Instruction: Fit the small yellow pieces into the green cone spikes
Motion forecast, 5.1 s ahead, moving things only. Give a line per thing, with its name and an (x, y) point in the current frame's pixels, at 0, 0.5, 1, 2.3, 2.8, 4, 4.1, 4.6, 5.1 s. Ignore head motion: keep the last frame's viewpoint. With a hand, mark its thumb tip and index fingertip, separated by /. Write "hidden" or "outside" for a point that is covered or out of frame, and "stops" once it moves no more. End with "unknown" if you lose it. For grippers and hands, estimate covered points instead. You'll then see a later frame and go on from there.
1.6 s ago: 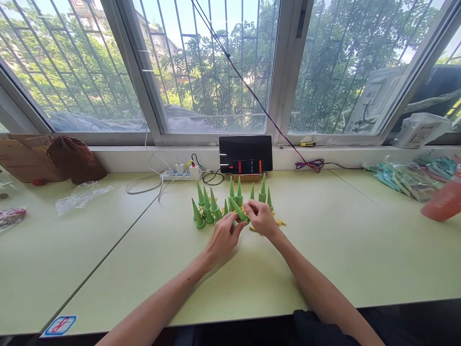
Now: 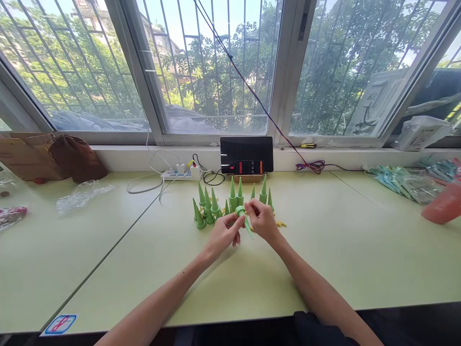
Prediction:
left hand: (246, 217)/(242, 229) (248, 221)/(239, 226) (240, 218)/(243, 215) (246, 222)/(237, 230) (242, 218)/(242, 209) (246, 220)/(239, 224) (246, 221)/(238, 224) (239, 220)/(242, 215) (240, 210)/(244, 229)

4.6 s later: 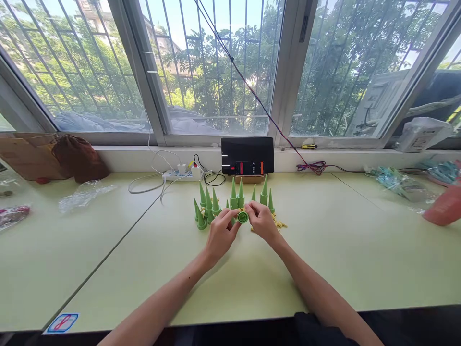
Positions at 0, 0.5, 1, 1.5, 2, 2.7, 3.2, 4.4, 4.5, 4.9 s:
left hand: (240, 220)/(243, 216) (241, 210)/(244, 229) (244, 221)/(240, 227) (245, 219)/(242, 209) (242, 211)/(241, 225) (246, 216)/(242, 226) (248, 220)/(238, 219) (244, 221)/(245, 216) (245, 219)/(243, 215) (245, 213)/(247, 223)

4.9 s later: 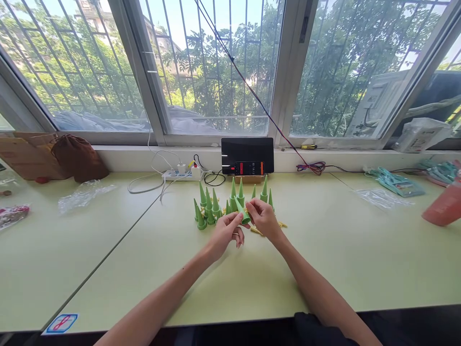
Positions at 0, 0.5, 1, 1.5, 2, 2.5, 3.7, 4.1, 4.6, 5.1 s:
small yellow piece: hidden hidden hidden (246, 212) (243, 211) hidden (237, 219) stops
left hand: (244, 213)/(247, 223) (242, 213)/(245, 225) (245, 220)/(242, 227) (244, 220)/(243, 218) (242, 216)/(243, 212) (241, 215)/(241, 220) (239, 212)/(239, 227) stops
right hand: (246, 204)/(250, 213) (244, 209)/(251, 217) (245, 207)/(253, 219) (245, 204)/(254, 216) (243, 208)/(248, 214) (243, 210)/(246, 213) (239, 222)/(243, 224) stops

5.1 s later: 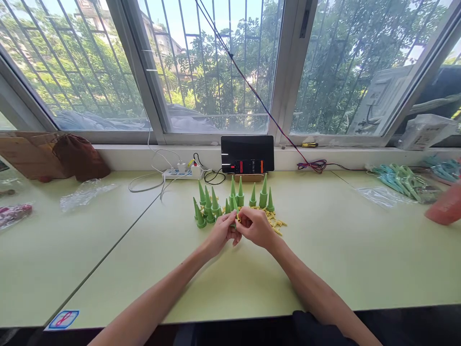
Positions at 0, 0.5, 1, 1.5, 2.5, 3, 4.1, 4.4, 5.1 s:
green cone spike: (236, 213) (236, 213) (236, 211) (236, 211) (243, 218) (238, 226) stops
left hand: (239, 211)/(238, 226) (239, 211)/(238, 226) (237, 209)/(236, 225) (238, 209)/(237, 225) (249, 224)/(245, 212) (245, 225)/(248, 228) (253, 238)/(248, 247) (256, 244)/(247, 253) (256, 244)/(247, 255)
right hand: (239, 223)/(245, 226) (239, 222)/(244, 226) (237, 221)/(245, 223) (237, 221)/(245, 222) (248, 215)/(256, 222) (251, 212)/(255, 221) (247, 215)/(241, 211) stops

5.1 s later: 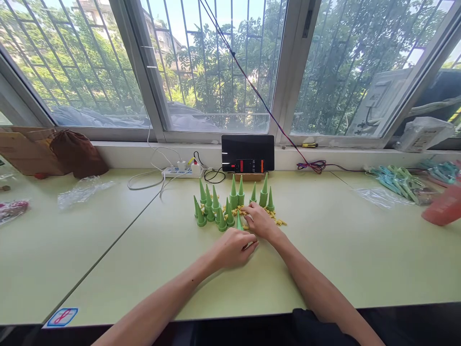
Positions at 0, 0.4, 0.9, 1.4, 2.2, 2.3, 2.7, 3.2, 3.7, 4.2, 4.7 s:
left hand: (255, 243)/(246, 254) (255, 243)/(247, 255) (255, 243)/(247, 254) (255, 243)/(247, 254) (243, 218)/(243, 224) (239, 212)/(238, 219) (236, 209)/(235, 217) (239, 210)/(237, 219) (238, 208)/(236, 220) (237, 208)/(234, 221) (239, 209)/(237, 218)
right hand: (247, 216)/(240, 212) (247, 217)/(239, 212) (246, 218)/(242, 217) (246, 218)/(244, 216) (249, 205)/(247, 208) (247, 204)/(246, 207) (242, 209)/(240, 212) stops

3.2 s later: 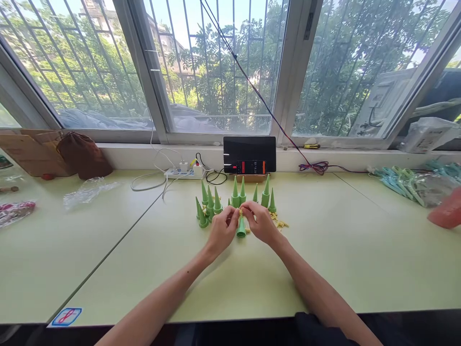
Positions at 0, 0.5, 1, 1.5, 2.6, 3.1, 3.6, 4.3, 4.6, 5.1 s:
green cone spike: (241, 229) (241, 229) (241, 229) (241, 229) (242, 229) (241, 227) (243, 227) (232, 206) stops
small yellow piece: (241, 210) (240, 209) (240, 209) (242, 209) (250, 200) stops
left hand: (241, 211)/(239, 221) (239, 210)/(237, 221) (239, 209)/(236, 222) (241, 210)/(239, 219) (244, 221)/(240, 228) (246, 226)/(247, 225) (248, 232)/(250, 221) (237, 210)/(234, 198) stops
right hand: (244, 209)/(241, 214) (243, 209)/(241, 214) (243, 208)/(241, 214) (245, 207)/(245, 216) (254, 200)/(250, 204) (255, 199)/(250, 203) (254, 200)/(250, 203) (255, 200)/(252, 205) (253, 201)/(250, 206) (252, 202)/(249, 206)

